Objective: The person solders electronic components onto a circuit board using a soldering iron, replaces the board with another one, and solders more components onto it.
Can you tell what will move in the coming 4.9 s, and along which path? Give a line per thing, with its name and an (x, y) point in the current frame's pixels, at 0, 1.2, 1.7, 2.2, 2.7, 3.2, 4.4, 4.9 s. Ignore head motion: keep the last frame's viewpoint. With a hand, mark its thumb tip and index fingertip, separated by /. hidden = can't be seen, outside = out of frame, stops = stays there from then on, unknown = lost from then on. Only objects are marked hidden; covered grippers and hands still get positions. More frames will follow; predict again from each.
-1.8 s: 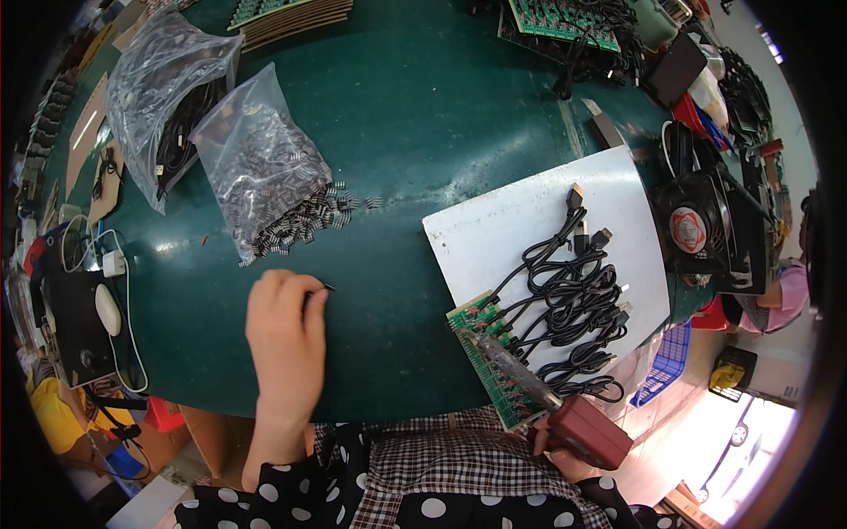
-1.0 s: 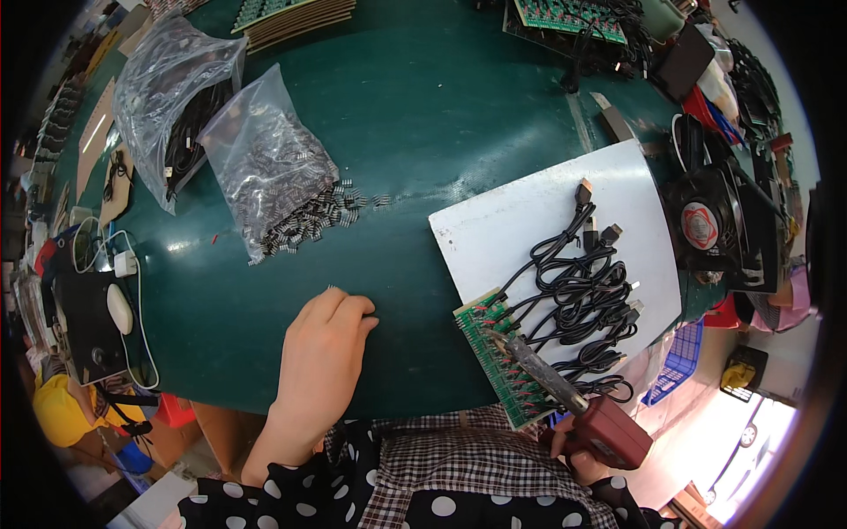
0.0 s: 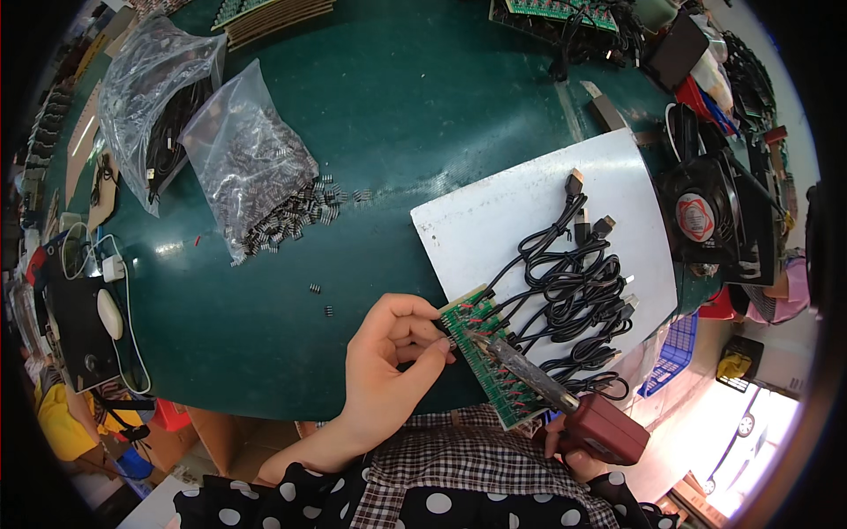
small black pin connector: (328, 311) (328, 311) (328, 311) (328, 311) (327, 319) (460, 360) (455, 352) (455, 347)
left hand: (442, 342)/(434, 311) (446, 338)/(433, 315) (447, 338)/(434, 311) (331, 321)/(321, 300) (319, 329)/(316, 315) (442, 364)/(455, 355) (447, 359)/(445, 339) (449, 354)/(441, 334)
right hand: (564, 458)/(562, 421) (539, 460)/(566, 408) (531, 466)/(555, 425) (543, 461)/(553, 428) (544, 454)/(551, 442) (560, 460)/(559, 428) (549, 466)/(558, 424) (555, 461)/(555, 430)

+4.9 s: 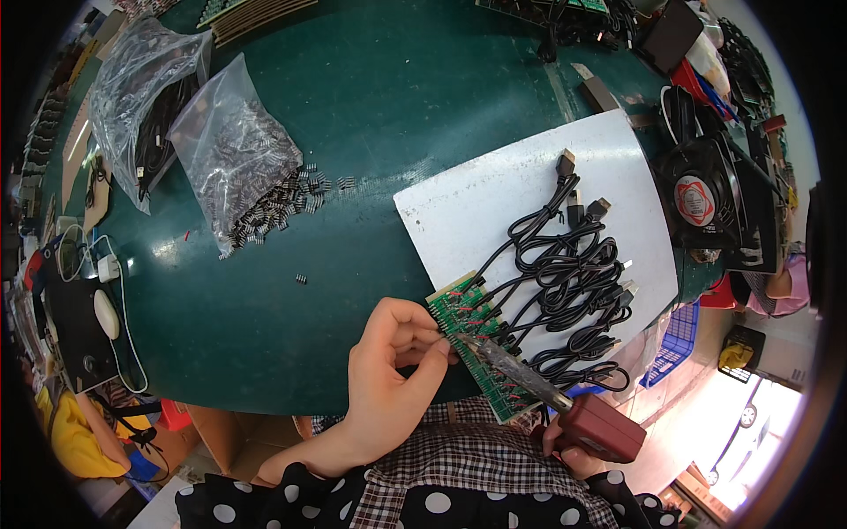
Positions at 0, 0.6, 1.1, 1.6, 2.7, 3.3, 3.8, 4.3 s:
small black pin connector: (300, 279) (300, 279) (300, 279) (304, 280) (455, 358) (455, 348) stops
left hand: (441, 344)/(431, 324) (444, 341)/(434, 324) (422, 334)/(411, 300) (301, 285)/(296, 278) (449, 361)/(431, 342) (447, 352)/(435, 333) stops
right hand: (554, 455)/(555, 422) (535, 461)/(560, 410) (536, 463)/(568, 410) (532, 462)/(561, 419) (552, 467)/(552, 448) (557, 459)/(557, 431) (550, 463)/(555, 430) (539, 462)/(566, 412)

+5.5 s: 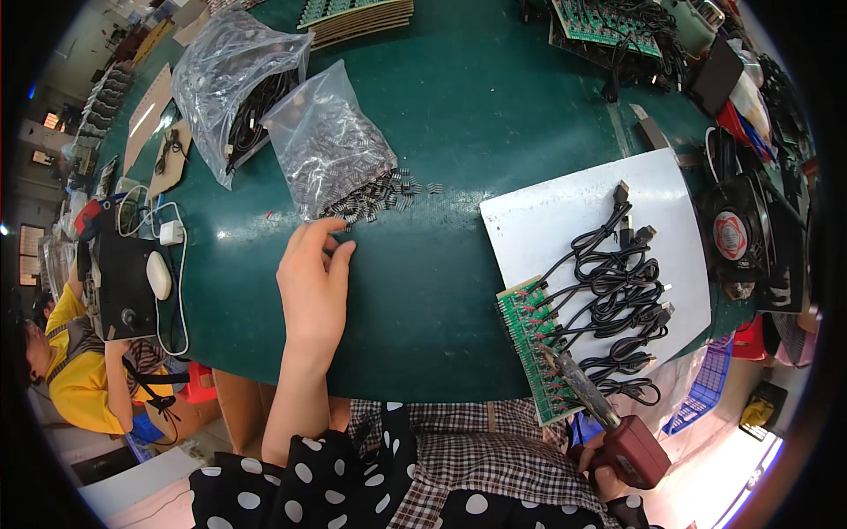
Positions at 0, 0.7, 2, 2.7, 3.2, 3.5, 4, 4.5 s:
red soldering gun: (626, 442) (624, 452) (615, 456) (607, 461) stops
small black pin connector: (347, 230) (448, 321) (517, 363) stops
left hand: (343, 246)/(336, 226) (440, 321)/(444, 317) (506, 367)/(502, 353) (507, 366)/(501, 354) (507, 365)/(500, 355) (507, 363)/(500, 353) (431, 308)/(420, 275) (370, 255)/(359, 232)
right hand: (564, 479)/(570, 450) (571, 476)/(579, 469) (570, 484)/(579, 461) (563, 489)/(595, 440) (552, 493)/(581, 448) (559, 491)/(593, 445) stops

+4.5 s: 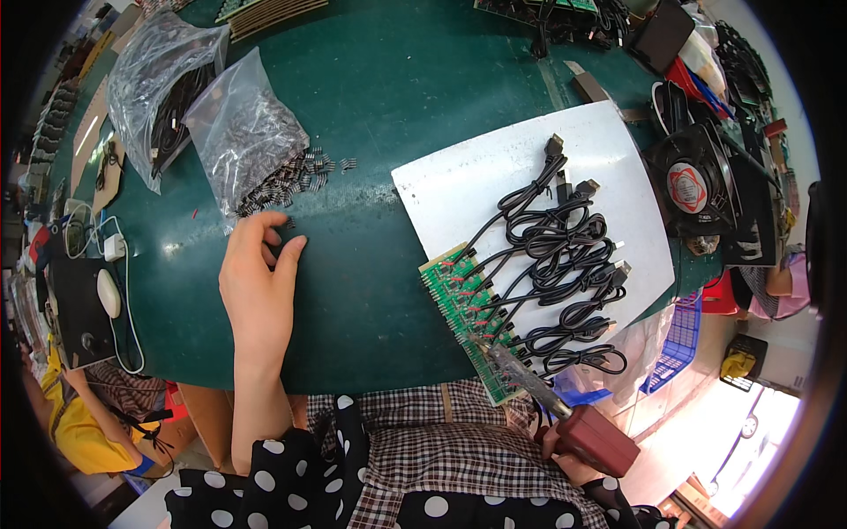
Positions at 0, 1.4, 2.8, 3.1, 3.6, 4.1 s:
red soldering gun: (586, 434) (595, 430) (600, 415) (598, 401) (608, 404) (595, 410)
small black pin connector: (282, 221) (452, 353) (456, 355) (451, 357) (463, 361) (456, 359)
left hand: (293, 243)/(279, 220) (442, 356)/(429, 323) (449, 357)/(426, 309) (440, 359)/(419, 307) (452, 364)/(431, 310) (451, 362)/(426, 307)
right hand: (540, 466)/(561, 416) (551, 466)/(566, 415) (569, 463)/(565, 410) (571, 450)/(576, 381) (579, 450)/(589, 382) (564, 456)/(564, 398)

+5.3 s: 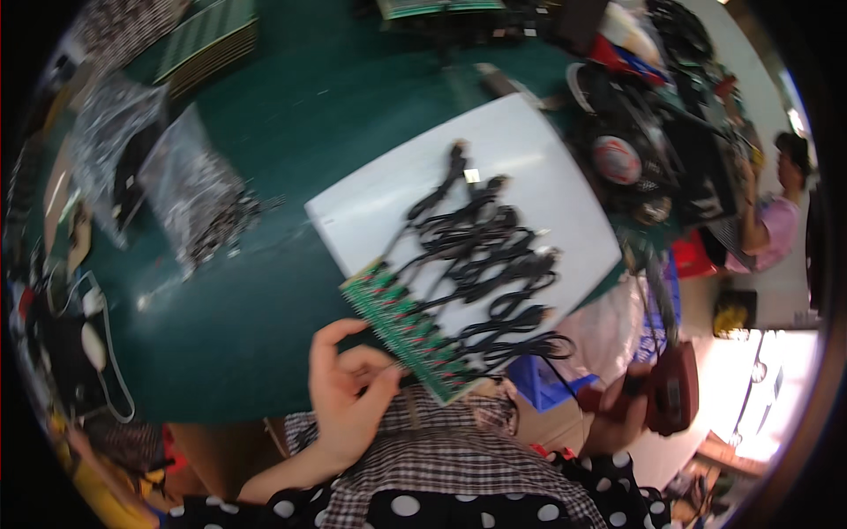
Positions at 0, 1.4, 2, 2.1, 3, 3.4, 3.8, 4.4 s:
red soldering gun: (672, 374) (559, 416) (563, 422) (562, 419) (571, 413) (570, 405) (569, 416) (566, 421)
small black pin connector: (225, 259) (225, 259) (225, 259) (225, 259) (225, 259) (226, 260) (230, 275) (403, 374)
right hand: (646, 403)/(647, 365) (514, 457)/(520, 431) (522, 461)/(532, 412) (520, 464)/(529, 414) (545, 453)/(533, 420) (554, 448)/(542, 406) (543, 462)/(530, 417) (535, 461)/(527, 431)

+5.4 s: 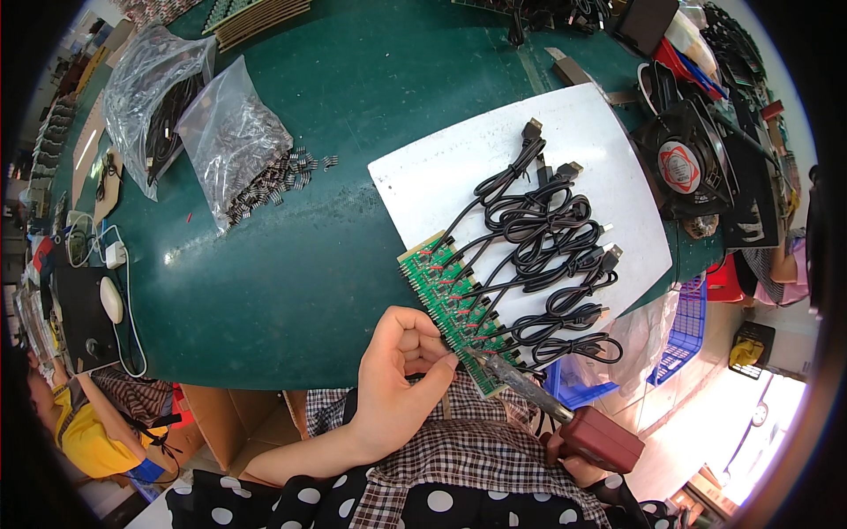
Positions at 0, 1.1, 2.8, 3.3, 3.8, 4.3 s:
red soldering gun: (590, 432) (586, 438) (609, 433) stops
small black pin connector: (457, 356) hidden (443, 336) stops
small black pin connector: hidden hidden (321, 278) (334, 267) (317, 267) (438, 356)
right hand: (546, 471)/(566, 418) (543, 475)/(567, 422) (583, 469)/(569, 433) (565, 463)/(561, 435) (567, 468)/(558, 435) (575, 470)/(559, 436)

